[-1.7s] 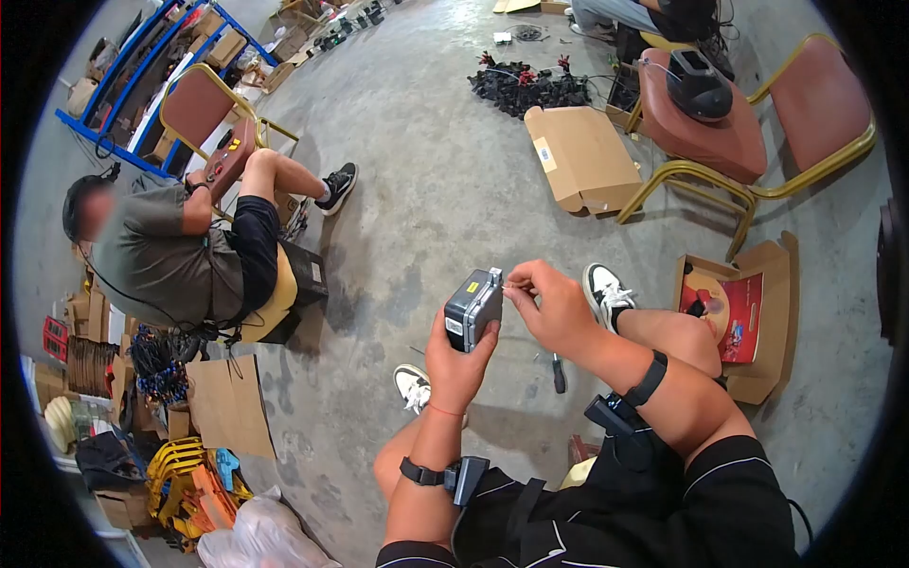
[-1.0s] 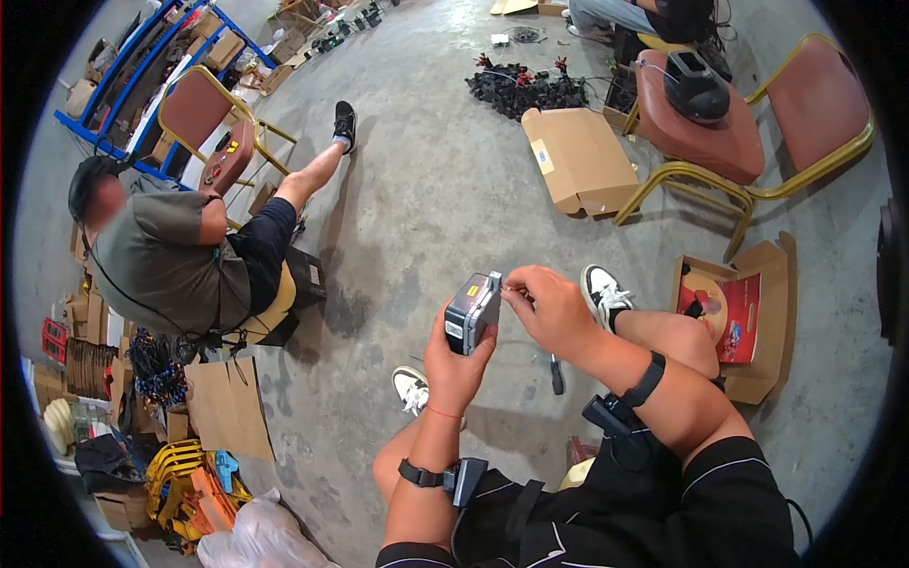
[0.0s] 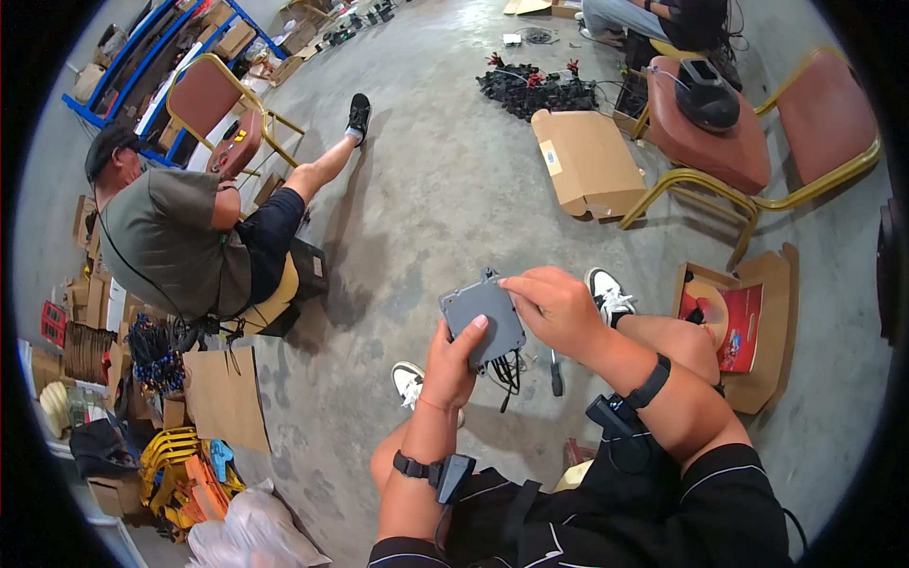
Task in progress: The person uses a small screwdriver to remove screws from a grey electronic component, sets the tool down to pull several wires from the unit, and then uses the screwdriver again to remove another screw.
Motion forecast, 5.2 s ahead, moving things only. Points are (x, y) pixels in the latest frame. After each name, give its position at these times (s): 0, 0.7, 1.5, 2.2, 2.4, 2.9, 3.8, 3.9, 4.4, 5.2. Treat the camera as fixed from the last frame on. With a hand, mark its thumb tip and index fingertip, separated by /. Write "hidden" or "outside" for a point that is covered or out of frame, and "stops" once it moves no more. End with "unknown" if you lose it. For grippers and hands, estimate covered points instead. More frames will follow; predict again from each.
grey electronic control unit with black wires: (481, 319) (480, 321) (496, 328) (500, 329) (500, 329) (503, 328) (483, 318) (481, 317) (477, 318) (471, 319)
left hand: (482, 319)/(477, 300) (477, 316)/(480, 300) (505, 324)/(498, 312) (512, 327)/(503, 312) (512, 327)/(502, 312) (506, 327)/(501, 309) (478, 312)/(482, 300) (477, 312)/(481, 300) unknown
right hand: (518, 294)/(508, 284) (519, 289)/(514, 274) (506, 305)/(497, 297) (503, 309)/(493, 299) (503, 310)/(494, 296) (510, 291)/(505, 276) (517, 301)/(498, 279) (520, 295)/(502, 273) (504, 312)/(495, 282) (494, 320)/(490, 280)

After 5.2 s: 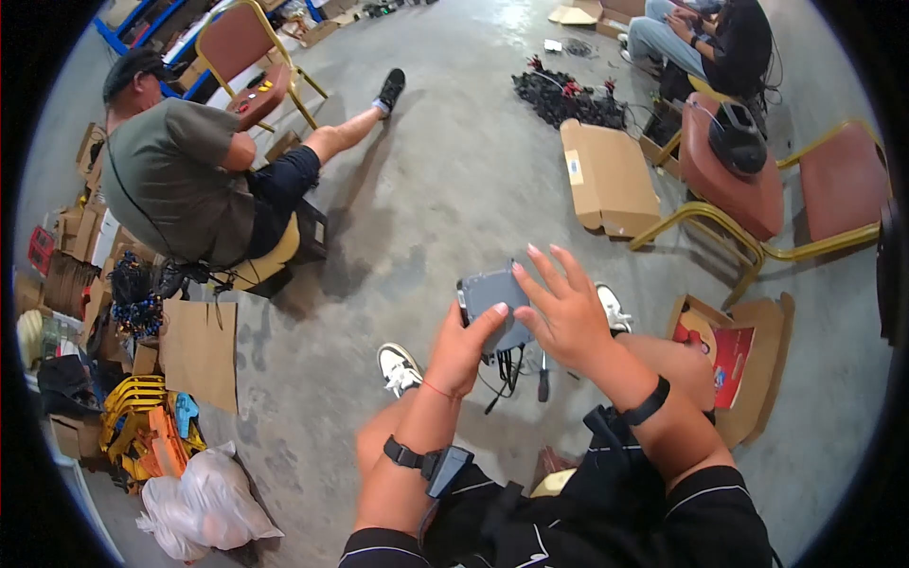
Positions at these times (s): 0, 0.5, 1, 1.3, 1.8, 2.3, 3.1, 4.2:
right hand: (519, 312)/(521, 271) (507, 304)/(510, 260) (531, 279)/(533, 271) (535, 280)/(539, 275) (535, 283)/(537, 279) (531, 285)/(536, 280) (537, 285)/(542, 282) (540, 284)/(544, 280)

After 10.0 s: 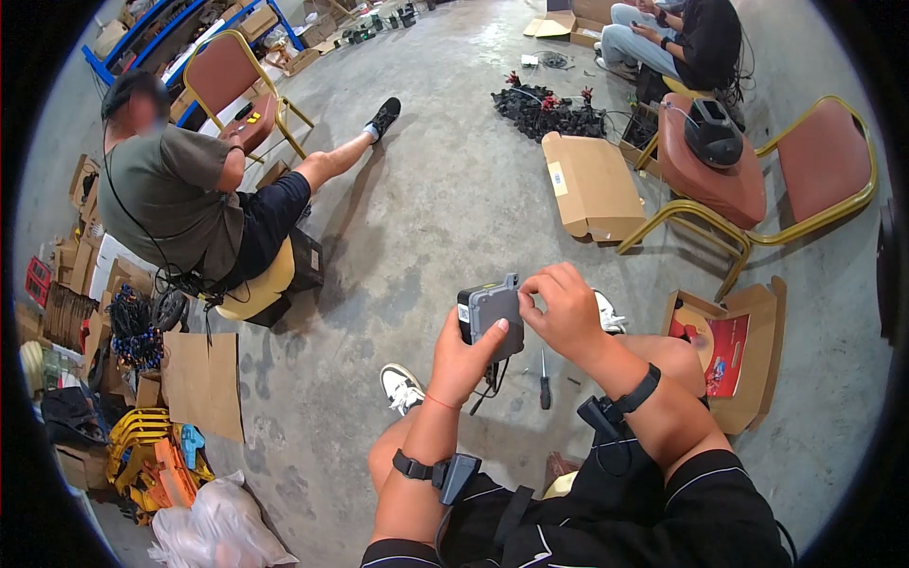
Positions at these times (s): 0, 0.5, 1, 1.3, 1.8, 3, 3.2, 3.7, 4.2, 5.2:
grey electronic control unit with black wires: (491, 318) (488, 318) (487, 318) (470, 311) (411, 303) (373, 336) (374, 331) (406, 320) (417, 314) (438, 302)
small metal screw: (574, 381) (574, 381) (574, 381) hidden hidden hidden hidden hidden (521, 329) hidden
left hand: (503, 321)/(486, 309) (493, 316)/(483, 304) (485, 313)/(482, 300) (463, 303)/(470, 292) (399, 299)/(407, 286) (360, 335)/(366, 330) (360, 330)/(367, 324) (395, 318)/(398, 306) unknown
right hand: (528, 295)/(532, 292) (527, 295)/(524, 284) (530, 304)/(508, 280) (530, 296)/(520, 276) (530, 330)/(534, 327) (525, 393)/(529, 393) (523, 387)/(529, 386) (505, 306)/(509, 299) (487, 323)/(484, 312) (493, 326)/(472, 302)

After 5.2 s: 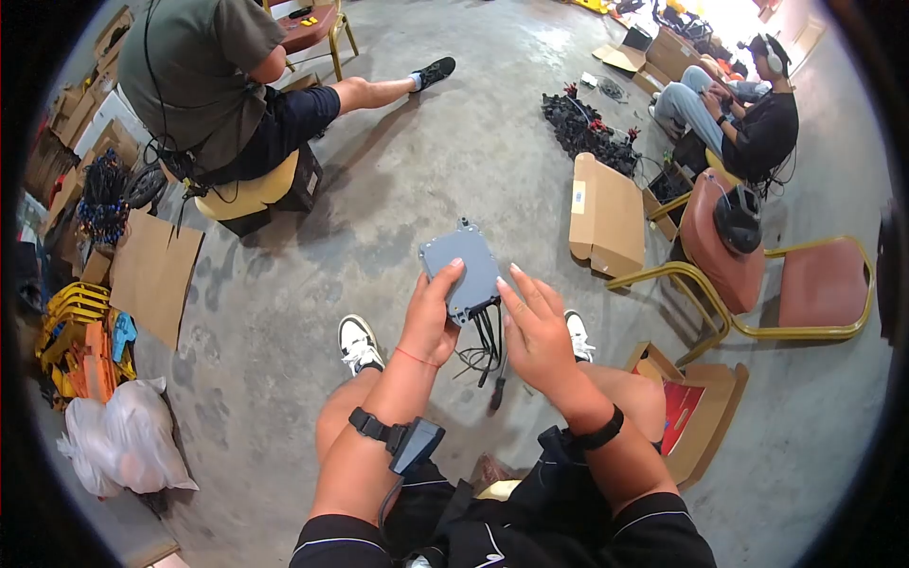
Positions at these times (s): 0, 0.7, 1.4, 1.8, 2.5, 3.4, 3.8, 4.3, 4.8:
grey electronic control unit with black wires: (462, 271) (484, 276) (486, 272) (473, 268) (468, 268) (483, 276) (487, 280) stops
left hand: (457, 261)/(462, 253) (485, 268)/(483, 255) (487, 268)/(479, 254) (471, 260)/(471, 250) (476, 269)/(459, 256) (490, 276)/(474, 262) (496, 283)/(479, 267) stops
right hand: (512, 315)/(504, 284) (520, 299)/(523, 282) (525, 292)/(517, 295) (539, 302)/(535, 275) (505, 339)/(513, 288) (527, 315)/(527, 306) (527, 315)/(530, 314) stops

